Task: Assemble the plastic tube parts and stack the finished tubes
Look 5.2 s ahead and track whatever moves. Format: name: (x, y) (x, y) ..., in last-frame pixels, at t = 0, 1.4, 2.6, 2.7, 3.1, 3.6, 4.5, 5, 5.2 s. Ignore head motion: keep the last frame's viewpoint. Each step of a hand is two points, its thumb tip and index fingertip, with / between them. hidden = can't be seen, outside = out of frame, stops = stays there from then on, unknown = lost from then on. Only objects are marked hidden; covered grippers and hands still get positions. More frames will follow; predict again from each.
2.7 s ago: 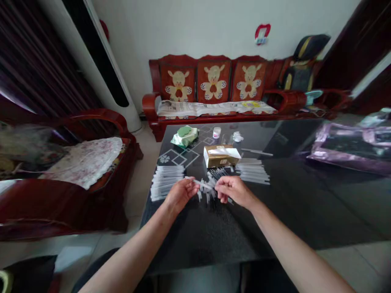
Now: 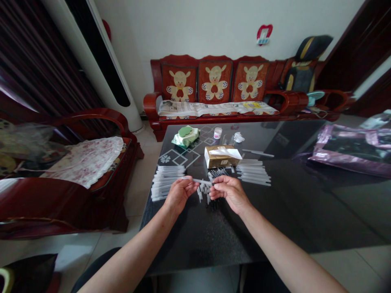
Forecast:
translucent plastic pen tube: (197, 181) (196, 179) (196, 180) (196, 180) (196, 180) (196, 180) (209, 177) stops
left hand: (192, 180)/(191, 178) (193, 177)/(191, 176) (193, 178)/(190, 176) (193, 178)/(191, 176) (193, 178)/(191, 176) (194, 178)/(192, 177) (198, 191)/(202, 183) (199, 196)/(204, 189) (198, 196)/(202, 192)
right hand: (215, 186)/(214, 183) (217, 177)/(214, 185) (214, 183)/(213, 185) (214, 181)/(214, 188) stops

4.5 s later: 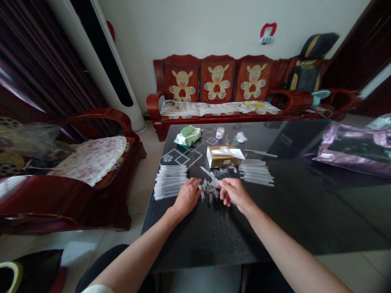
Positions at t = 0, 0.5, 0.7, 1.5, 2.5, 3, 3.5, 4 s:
translucent plastic pen tube: (212, 177) (211, 176) (211, 176) (208, 180) (206, 184) (207, 188) stops
small clear end cap: hidden hidden (202, 189) (190, 175) (192, 177) (195, 179) stops
left hand: (200, 191)/(205, 183) (201, 195)/(206, 188) (201, 196)/(204, 192) (189, 174)/(190, 173) (192, 173)/(193, 175) (196, 176)/(199, 179) (194, 175)/(199, 179) (196, 177)/(197, 175)
right hand: (219, 181)/(217, 187) (219, 181)/(217, 187) (219, 181)/(216, 187) (218, 183)/(215, 189) (214, 188)/(212, 194) (209, 191)/(209, 194) stops

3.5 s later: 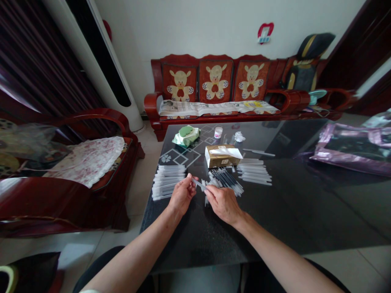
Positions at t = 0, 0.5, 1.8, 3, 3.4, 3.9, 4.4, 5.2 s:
translucent plastic pen tube: (205, 188) (204, 189) (200, 190) (171, 172) (171, 172) (171, 168) (172, 168) hidden
left hand: (192, 175)/(197, 179) (194, 177)/(195, 175) (191, 180)/(193, 178) (161, 173)/(158, 173) (161, 175)/(158, 174) (161, 171)/(158, 169) (194, 183)/(195, 179) (197, 184)/(198, 182)
right hand: (207, 190)/(206, 194) (206, 191)/(206, 196) (205, 191)/(203, 198) (221, 178)/(219, 181) (228, 174)/(225, 176) (243, 175)/(242, 178) (240, 187)/(241, 188) (235, 187)/(234, 190)

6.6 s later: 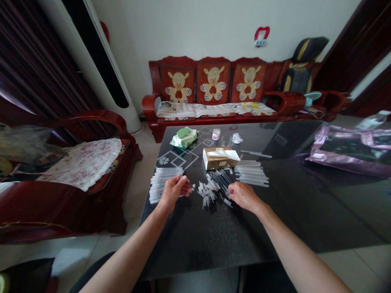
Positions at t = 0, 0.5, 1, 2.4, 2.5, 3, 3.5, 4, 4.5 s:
translucent plastic pen tube: hidden hidden (254, 187) (223, 186) (223, 186) (212, 202) (196, 185) (192, 186) (192, 186)
thin pen refill: hidden (196, 197) (195, 197) (203, 223) (203, 222) (208, 231) hidden hidden hidden
left hand: (188, 177)/(188, 183) (189, 177)/(188, 185) (189, 177)/(188, 184) (215, 205)/(219, 205) (214, 204)/(218, 200) (213, 198)/(218, 210) (198, 184)/(200, 186) (199, 187)/(199, 186) (199, 187)/(198, 186)
right hand: (233, 195)/(231, 197) (256, 185)/(252, 184) (254, 187)/(250, 187) (227, 179)/(227, 183) (226, 181)/(226, 185) (214, 189)/(218, 196) (231, 192)/(231, 195) (223, 204)/(224, 202) (219, 194)/(219, 195)

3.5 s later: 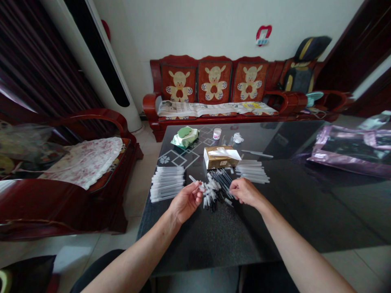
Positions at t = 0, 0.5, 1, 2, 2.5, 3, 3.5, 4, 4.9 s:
left hand: (199, 183)/(200, 185) (200, 186)/(200, 185) (200, 186)/(199, 185) (203, 188)/(201, 186) stops
right hand: (232, 192)/(231, 194) (224, 203)/(224, 202) (220, 194)/(220, 195) (215, 191)/(215, 189) (214, 191)/(213, 189) (213, 187)/(212, 189) (214, 184)/(212, 191) (213, 186)/(214, 194) (213, 190)/(213, 194)

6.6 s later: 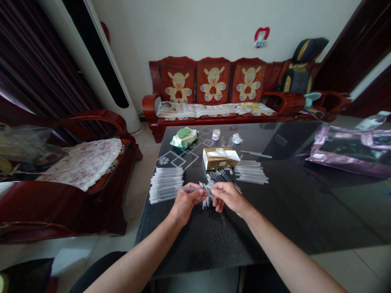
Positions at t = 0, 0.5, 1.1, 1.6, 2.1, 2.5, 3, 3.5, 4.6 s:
translucent plastic pen tube: (195, 189) (199, 183) (207, 178) (206, 178) (207, 178) (206, 178) (206, 179) (200, 184) (203, 191)
small clear end cap: hidden hidden hidden hidden hidden (195, 189) (195, 189) (184, 175) (193, 184)
left hand: (203, 190)/(201, 189) (202, 188)/(201, 184) (191, 180)/(190, 179) (188, 178)/(188, 177) (191, 191)/(195, 186) (194, 196)/(196, 192) (196, 191)/(198, 188) (183, 174)/(185, 172) (192, 179)/(195, 182)
right hand: (212, 190)/(212, 196) (212, 191)/(213, 195) (217, 186)/(219, 190) (217, 186)/(219, 190) (218, 186)/(220, 190) (217, 186)/(219, 190) (217, 187)/(219, 190) (214, 191)/(216, 194) (207, 194)/(207, 199)

